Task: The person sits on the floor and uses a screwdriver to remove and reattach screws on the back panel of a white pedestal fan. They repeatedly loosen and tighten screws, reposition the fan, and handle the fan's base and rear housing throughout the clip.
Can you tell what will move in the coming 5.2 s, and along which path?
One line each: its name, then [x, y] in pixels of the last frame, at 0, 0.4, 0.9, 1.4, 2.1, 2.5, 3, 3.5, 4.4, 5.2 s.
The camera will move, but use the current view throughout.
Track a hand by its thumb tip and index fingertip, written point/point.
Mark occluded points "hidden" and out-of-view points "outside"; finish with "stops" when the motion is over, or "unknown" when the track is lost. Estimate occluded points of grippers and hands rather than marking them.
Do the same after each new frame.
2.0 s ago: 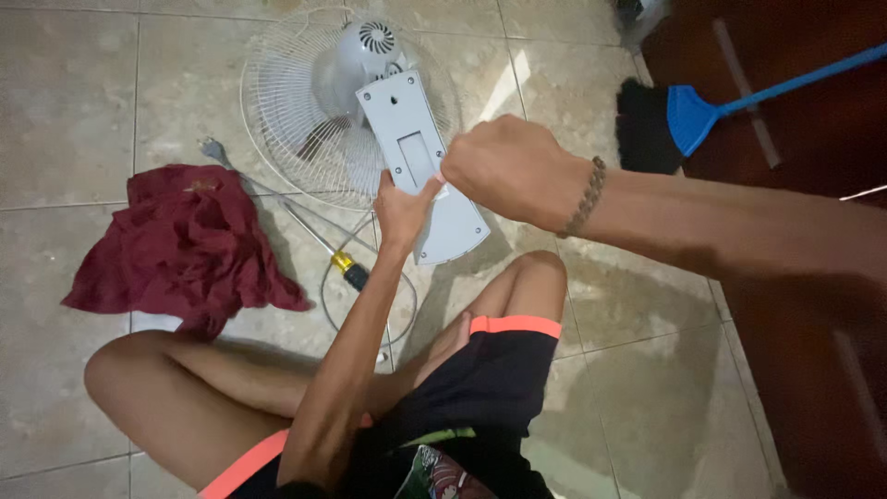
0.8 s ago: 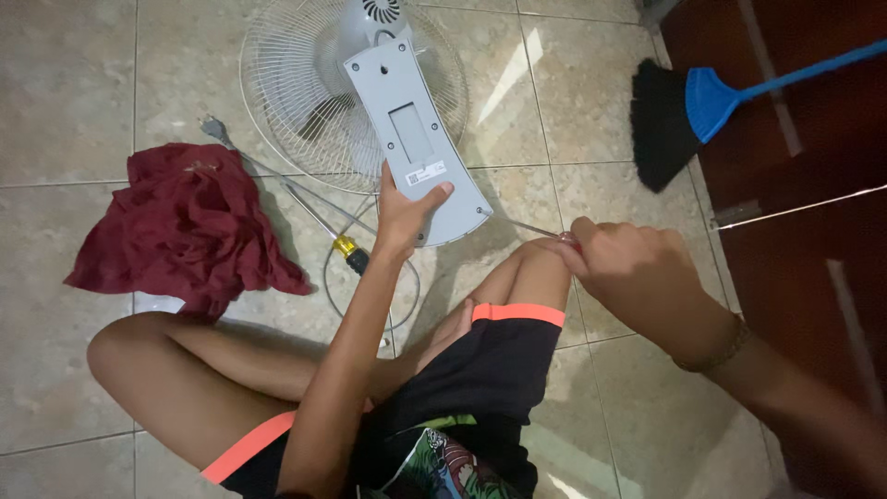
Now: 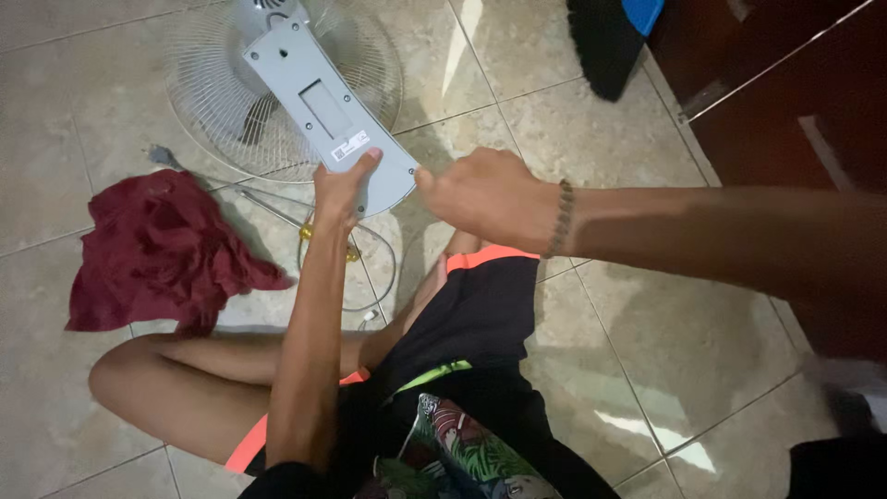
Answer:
white electric fan: [291, 62] [292, 58] [266, 59] [272, 55] [273, 55] [276, 52] [275, 52] [275, 54] [271, 50] [268, 44]
red-handled screwdriver: [445, 163] [443, 166] [430, 153] [381, 194] [360, 197] [365, 197] [392, 184] [369, 200] [373, 206] [398, 219]
left hand: [376, 151]/[365, 140] [378, 152]/[367, 141] [371, 140]/[365, 127] [376, 133]/[368, 119] [377, 132]/[372, 120] [380, 130]/[374, 120] [379, 131]/[373, 118] [380, 132]/[374, 118] [378, 131]/[371, 118] [376, 130]/[364, 114]
right hand: [442, 193]/[441, 176] [465, 167]/[482, 159] [459, 149]/[467, 132] [403, 208]/[410, 182] [415, 226]/[396, 199] [416, 218]/[393, 189] [419, 188]/[415, 174] [423, 225]/[407, 205] [417, 240]/[418, 228] [429, 255]/[434, 251]

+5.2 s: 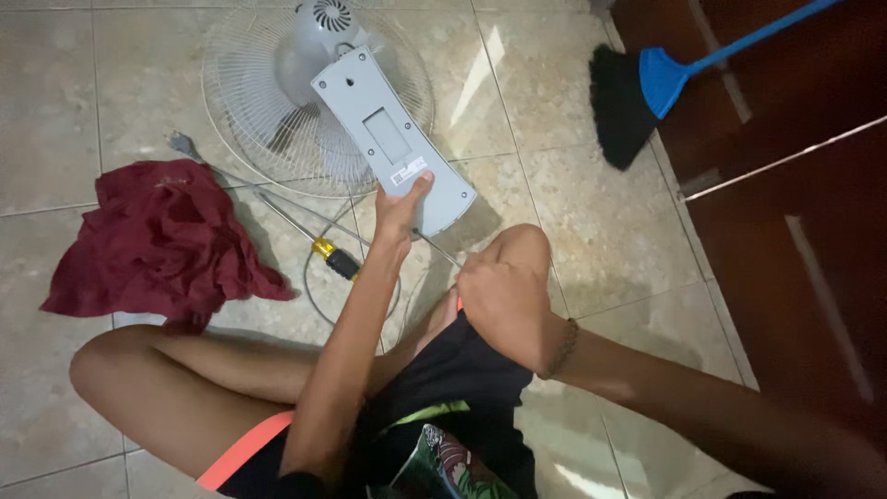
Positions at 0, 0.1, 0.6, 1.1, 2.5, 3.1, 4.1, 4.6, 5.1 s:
white electric fan: [349, 86] [348, 87] [317, 102] [336, 106] stops
red-handled screwdriver: [452, 259] [450, 256] [368, 90] [359, 86] [313, 77] [319, 77] [395, 45] [392, 49] [354, 42]
left hand: [428, 176]/[416, 160] [428, 175]/[419, 161] [324, 124]/[318, 131] [355, 118]/[325, 106] [353, 125]/[321, 111] stops
right hand: [476, 297]/[481, 294] [484, 293]/[489, 294] [387, 98]/[406, 96] [375, 97]/[384, 92] [345, 55]/[341, 42] [353, 53]/[351, 46] [419, 38]/[430, 38] [425, 42]/[434, 46] [396, 26]/[396, 28]

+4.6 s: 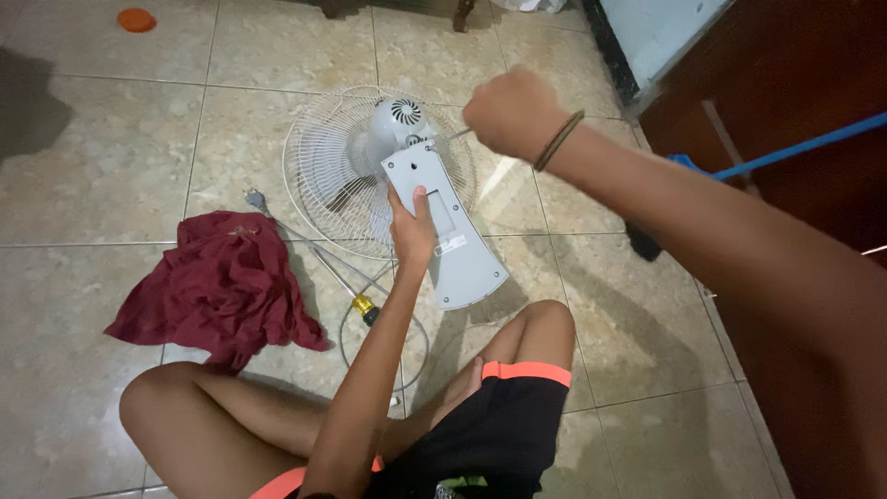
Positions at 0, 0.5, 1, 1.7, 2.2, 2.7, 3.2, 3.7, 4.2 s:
white electric fan: [405, 173] [404, 173] [403, 169] [393, 188] [389, 198] [411, 207] [444, 202] [432, 208] [436, 175]
red-handled screwdriver: [463, 132] [436, 126] [448, 128] [536, 189] [509, 268] [503, 273] stops
left hand: [420, 190]/[390, 180] [419, 190]/[389, 178] [412, 188]/[386, 173] [379, 215]/[374, 217] [391, 327]/[400, 325] [426, 287]/[393, 281] [397, 282]/[412, 278] [373, 288]/[381, 289] [359, 331]/[356, 331]
right hand: [492, 128]/[498, 132] [472, 116]/[472, 117] [472, 126]/[481, 118] [548, 214]/[536, 226] [496, 281]/[495, 280] [473, 345]/[469, 367] [530, 374]/[517, 383] [494, 311]/[482, 290] [375, 249]/[426, 179]

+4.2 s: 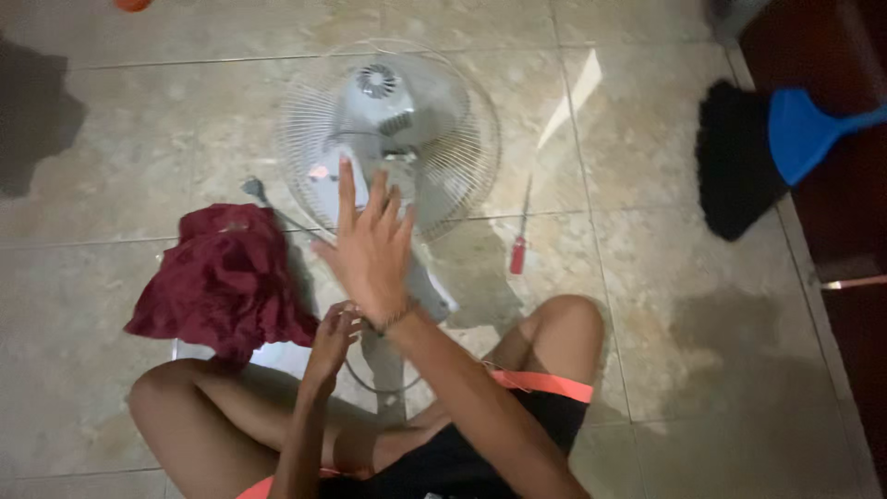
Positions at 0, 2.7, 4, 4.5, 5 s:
white electric fan: [377, 152] [365, 123] [383, 155] stops
right hand: [315, 245]/[356, 162] [466, 144]/[458, 157] [408, 415]/[403, 395] [436, 362]/[426, 363] outside

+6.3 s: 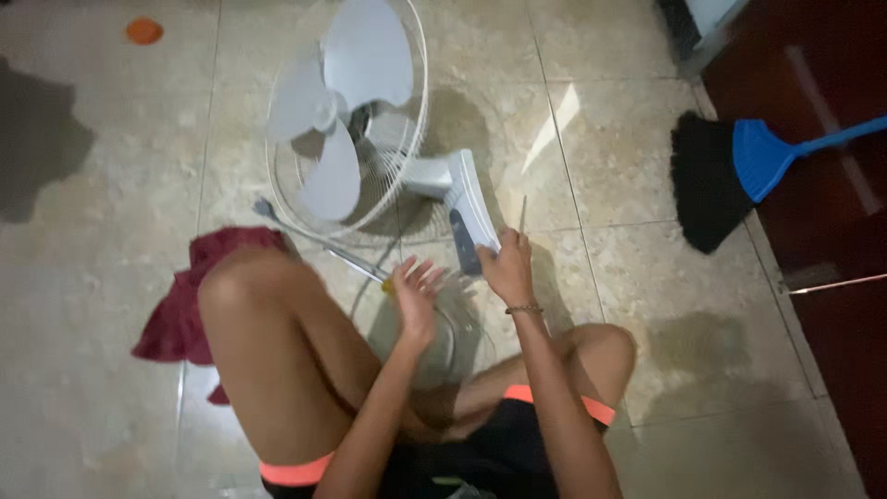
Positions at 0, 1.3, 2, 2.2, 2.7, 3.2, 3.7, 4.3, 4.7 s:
white electric fan: [392, 155] [384, 160] [400, 150] [421, 144] [410, 142] [411, 139] [406, 132] [418, 144] [421, 152]
left hand: [395, 268]/[414, 260] [323, 229]/[323, 217] [360, 127]/[283, 101] [403, 101]/[317, 71] [382, 73]/[310, 69] [369, 63]/[314, 62] [399, 195]/[397, 191] [383, 249]/[397, 245] [367, 241]/[392, 237]
right hand: [480, 248]/[500, 231] [446, 245]/[484, 218] [423, 251]/[446, 241] [431, 242]/[437, 240] [427, 235]/[439, 255] [424, 232]/[435, 252] [450, 147]/[456, 147] [402, 163]/[421, 169] [407, 180]/[419, 174]

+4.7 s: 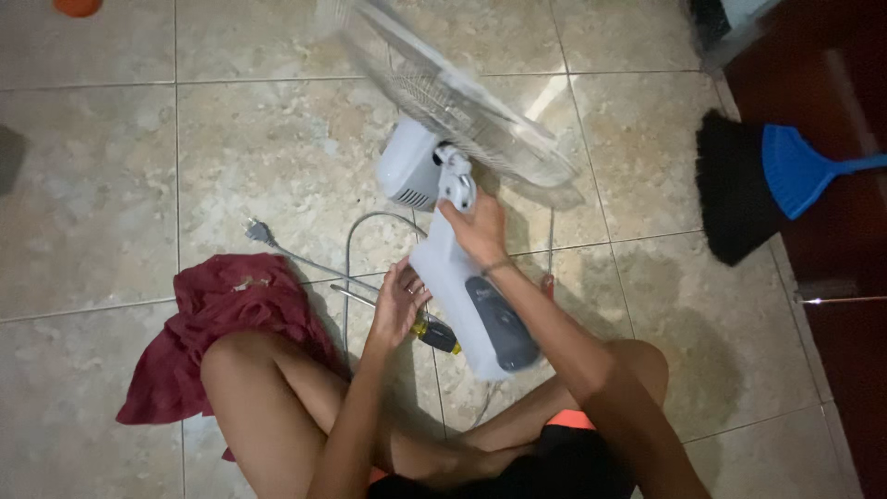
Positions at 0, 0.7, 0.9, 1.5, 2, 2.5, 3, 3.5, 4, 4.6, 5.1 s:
white electric fan: [452, 166] [472, 266] [483, 291] [508, 356] [521, 369] [490, 406] [459, 389] [456, 361] [463, 230] [461, 221] [456, 219]
left hand: [390, 266]/[414, 256] [370, 312]/[393, 269] [377, 338]/[398, 284] [405, 431]/[424, 369] [400, 434]/[425, 376] [380, 357]/[421, 346] [381, 345]/[412, 340] [387, 320]/[432, 320] [392, 238]/[438, 230] [406, 276]/[456, 263] [406, 271]/[456, 263]
right hand: [443, 204]/[454, 194] [474, 326]/[479, 304] [486, 359]/[489, 332] [531, 453]/[533, 424] [545, 465]/[547, 426] outside/[543, 456] [481, 480]/[500, 429] [470, 432]/[490, 385] [469, 283]/[482, 262] [458, 273]/[483, 242] [449, 265]/[470, 235]

